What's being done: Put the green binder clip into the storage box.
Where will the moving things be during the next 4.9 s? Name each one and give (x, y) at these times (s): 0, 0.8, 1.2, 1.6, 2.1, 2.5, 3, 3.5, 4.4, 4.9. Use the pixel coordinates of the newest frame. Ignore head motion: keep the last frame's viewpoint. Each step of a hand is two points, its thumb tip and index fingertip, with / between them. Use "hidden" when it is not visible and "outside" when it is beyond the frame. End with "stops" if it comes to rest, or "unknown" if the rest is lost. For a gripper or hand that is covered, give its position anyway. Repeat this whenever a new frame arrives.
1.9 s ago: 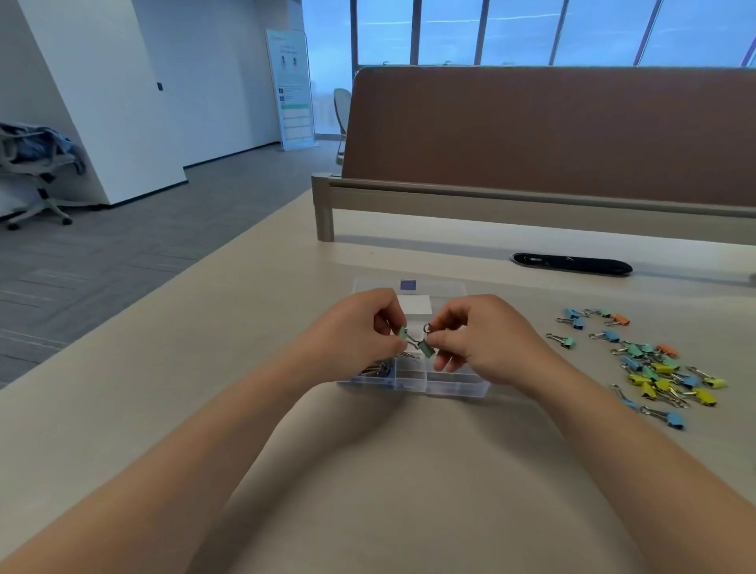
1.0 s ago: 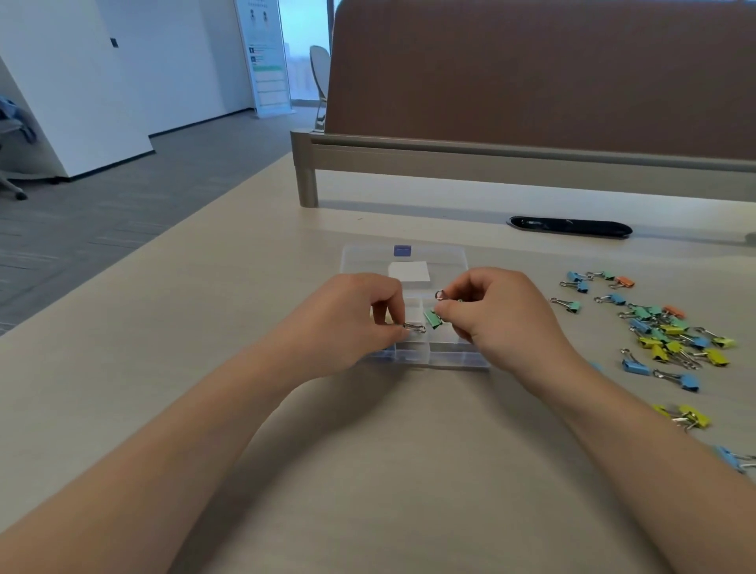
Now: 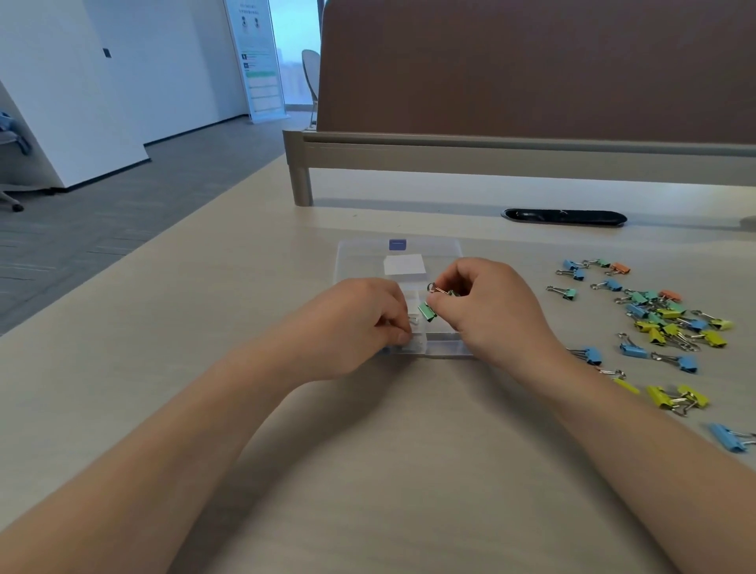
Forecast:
green binder clip: (428, 311) (420, 301) (411, 296) (406, 326) (404, 329) (403, 338) hidden hidden hidden hidden
green binder clip: hidden hidden hidden (438, 282) (430, 283) (426, 281) (414, 302) (404, 318) (416, 326) (416, 328)
left hand: (408, 331)/(409, 340) (420, 308)/(412, 291) (409, 300)/(409, 294) (401, 319)/(409, 320) (397, 321)/(405, 323) (401, 329)/(410, 335) (407, 325)/(408, 328) (394, 305)/(399, 312) (402, 308)/(406, 311) (402, 315)/(405, 318)
right hand: (431, 292)/(434, 297) (427, 283)/(432, 289) (428, 279)/(424, 289) (439, 276)/(434, 286) (437, 277)/(423, 280) (439, 278)/(420, 274) (420, 301)/(418, 303) (406, 311)/(399, 312) (420, 310)/(416, 319) (426, 313)/(414, 325)

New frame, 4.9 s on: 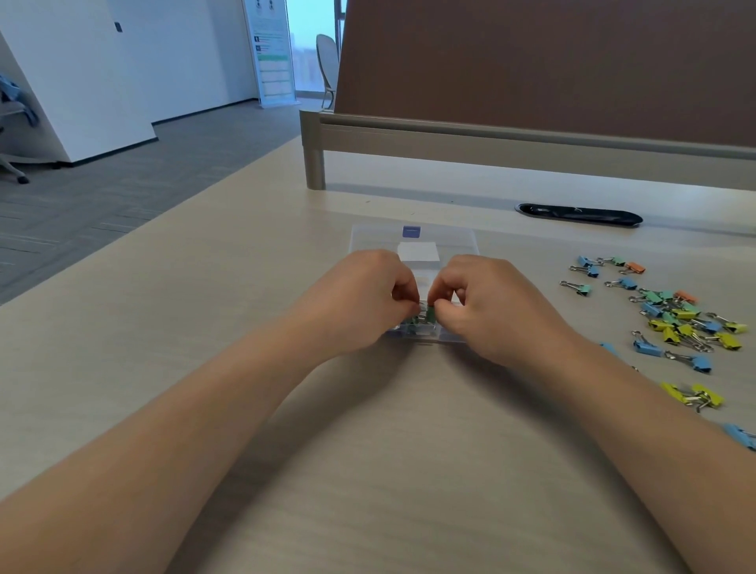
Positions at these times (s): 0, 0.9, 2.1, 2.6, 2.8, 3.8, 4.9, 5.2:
bunch of green binder clips: (653, 297) (653, 297) (653, 297) (653, 297) (652, 299) (644, 307) (633, 294) hidden
bunch of green binder clips: (666, 296) (666, 296) (666, 296) (666, 296) (665, 298) (657, 312) (636, 301) (661, 302)
left hand: (417, 299)/(419, 303) (420, 291)/(424, 298) (710, 313)/(710, 306) (669, 298)/(675, 287) (666, 296)/(671, 297) (658, 303)/(654, 301) (642, 281)/(660, 290) (683, 321)/(645, 319)
right hand: (441, 298)/(429, 310) (453, 293)/(431, 310) outside/(747, 337) (719, 310)/(676, 292) (708, 307)/(684, 298) (688, 315)/(673, 303) (657, 297)/(646, 297) (677, 297)/(691, 309)

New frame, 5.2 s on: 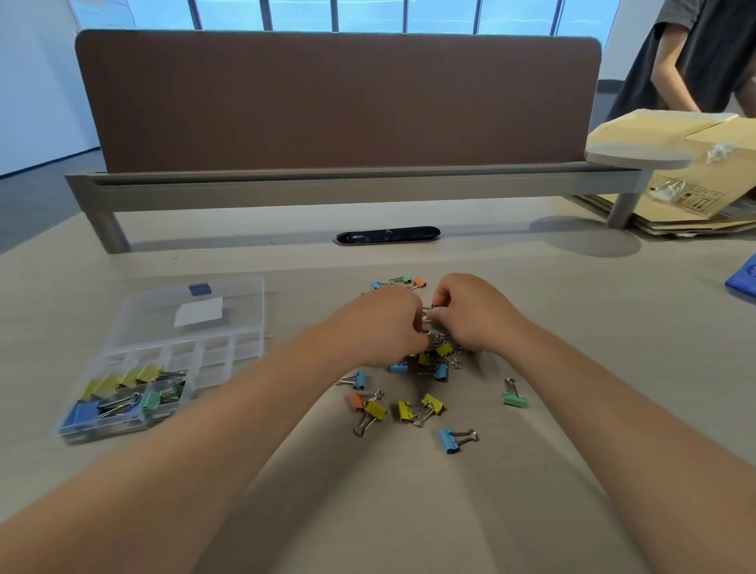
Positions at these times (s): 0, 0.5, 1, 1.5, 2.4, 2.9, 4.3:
bunch of green binder clips: hidden hidden hidden hidden hidden (311, 313) (196, 389)
bunch of green binder clips: (429, 314) (435, 314) (441, 308) (443, 306) (445, 305) (354, 311) (243, 381)
left hand: (427, 334)/(407, 336) (419, 334)/(408, 340) (423, 334)/(430, 330) (425, 334)/(429, 324) (423, 329)/(429, 328) (315, 301)/(320, 307) (211, 370)/(207, 372)
right hand: (430, 309)/(438, 319) (432, 310)/(438, 309) (440, 302)/(447, 302) (444, 299)/(448, 299) (444, 299)/(448, 298) (358, 299)/(359, 299) (243, 376)/(241, 379)

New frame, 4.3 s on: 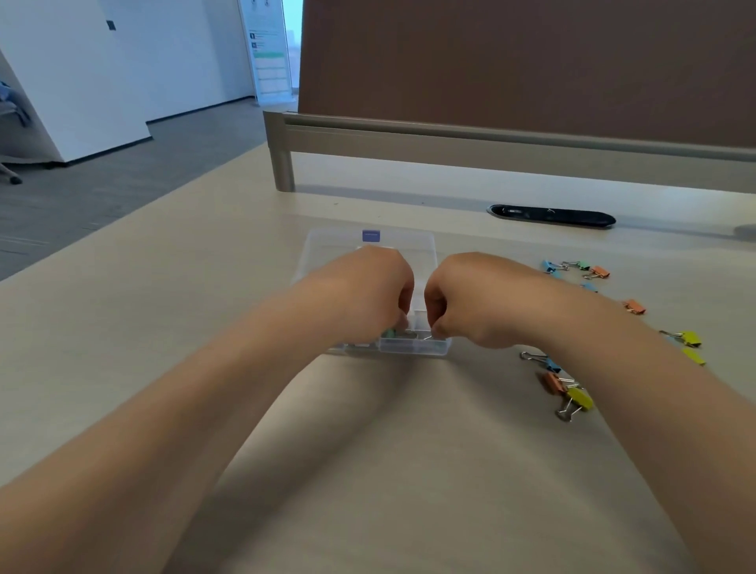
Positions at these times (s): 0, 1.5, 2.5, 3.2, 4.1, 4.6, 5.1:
bunch of green binder clips: (398, 329) (400, 318) (401, 316) (398, 315) (402, 299) (388, 304) (404, 317)
bunch of green binder clips: (432, 333) (433, 329) (436, 337) (430, 335) (436, 315) (420, 329) (426, 333)
left hand: (406, 314)/(405, 315) (416, 301)/(419, 296) (415, 297)/(417, 297) (404, 291)/(414, 297) (391, 278)/(430, 288) (391, 279)/(402, 282) (398, 292)/(414, 293)
right hand: (433, 328)/(430, 330) (426, 312)/(423, 309) (434, 321)/(430, 323) (431, 332)/(429, 331) (436, 305)/(419, 295) (415, 305)/(419, 309) (432, 317)/(422, 321)

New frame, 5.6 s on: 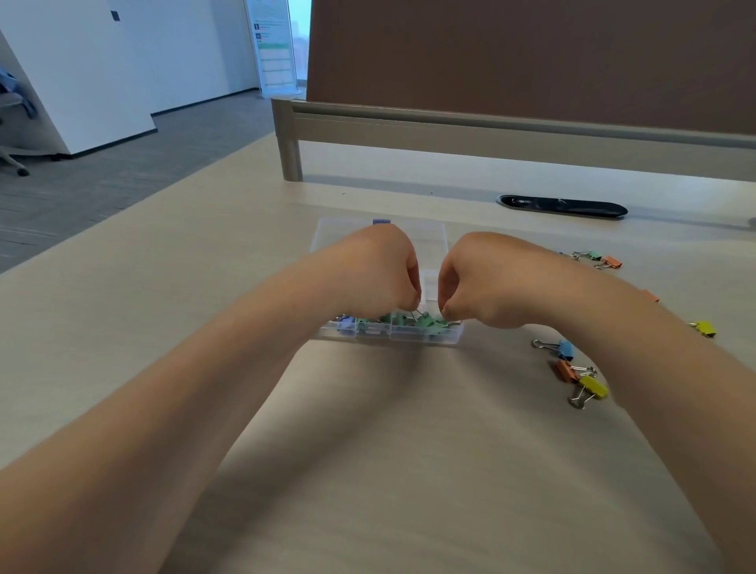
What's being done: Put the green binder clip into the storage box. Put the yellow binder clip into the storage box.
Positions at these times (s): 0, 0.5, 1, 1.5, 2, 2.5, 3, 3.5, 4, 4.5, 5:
green binder clip: hidden hidden hidden hidden (557, 282) (568, 282) (532, 269) (484, 253) (414, 281) (418, 311) (414, 319)
green binder clip: (593, 256) (593, 256) (593, 256) (593, 256) (593, 256) (599, 254) (617, 272) (548, 249) (447, 293) (444, 313) (446, 320)
left hand: (415, 297)/(419, 300) (406, 308)/(399, 311) (412, 301)/(410, 304) (495, 243)/(489, 249) (556, 246)/(558, 242) (560, 281)/(557, 275) (585, 274)/(580, 270) (496, 233)/(495, 239) (415, 264)/(423, 268) (423, 285)/(426, 287) (424, 297)/(420, 299)
right hand: (441, 310)/(437, 312) (439, 317)/(436, 321) (436, 316)/(430, 321) (517, 254)/(521, 260) (627, 251)/(607, 256) (621, 260)/(592, 260) (630, 275)/(619, 268) (548, 254)/(540, 253) (442, 297)/(445, 293) (441, 306)/(441, 307) (439, 306)/(438, 310)

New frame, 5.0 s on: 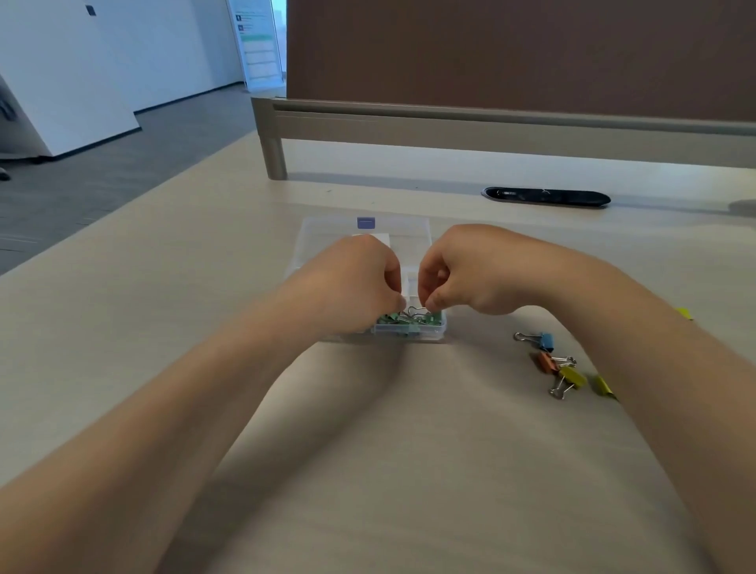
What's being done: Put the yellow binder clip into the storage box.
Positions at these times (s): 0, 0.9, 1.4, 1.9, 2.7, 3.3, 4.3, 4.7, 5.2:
green binder clip: (748, 404) (748, 404) (748, 404) (748, 404) (712, 387) (439, 277) (405, 312) (409, 315) (410, 316)
left hand: (406, 295)/(402, 298) (398, 304)/(395, 306) (437, 262)/(438, 267) (689, 318)/(670, 322) (656, 328)/(656, 340) (436, 265)/(436, 267) (398, 290)/(410, 298) (396, 292)/(406, 297) (397, 275)/(405, 283)
right hand: (422, 304)/(421, 307) (423, 314)/(422, 318) (461, 282)/(463, 283) (711, 337)/(701, 337) (695, 381)/(722, 378) (452, 266)/(444, 273) (420, 299)/(413, 306) (420, 303)/(419, 309) (420, 297)/(419, 300)

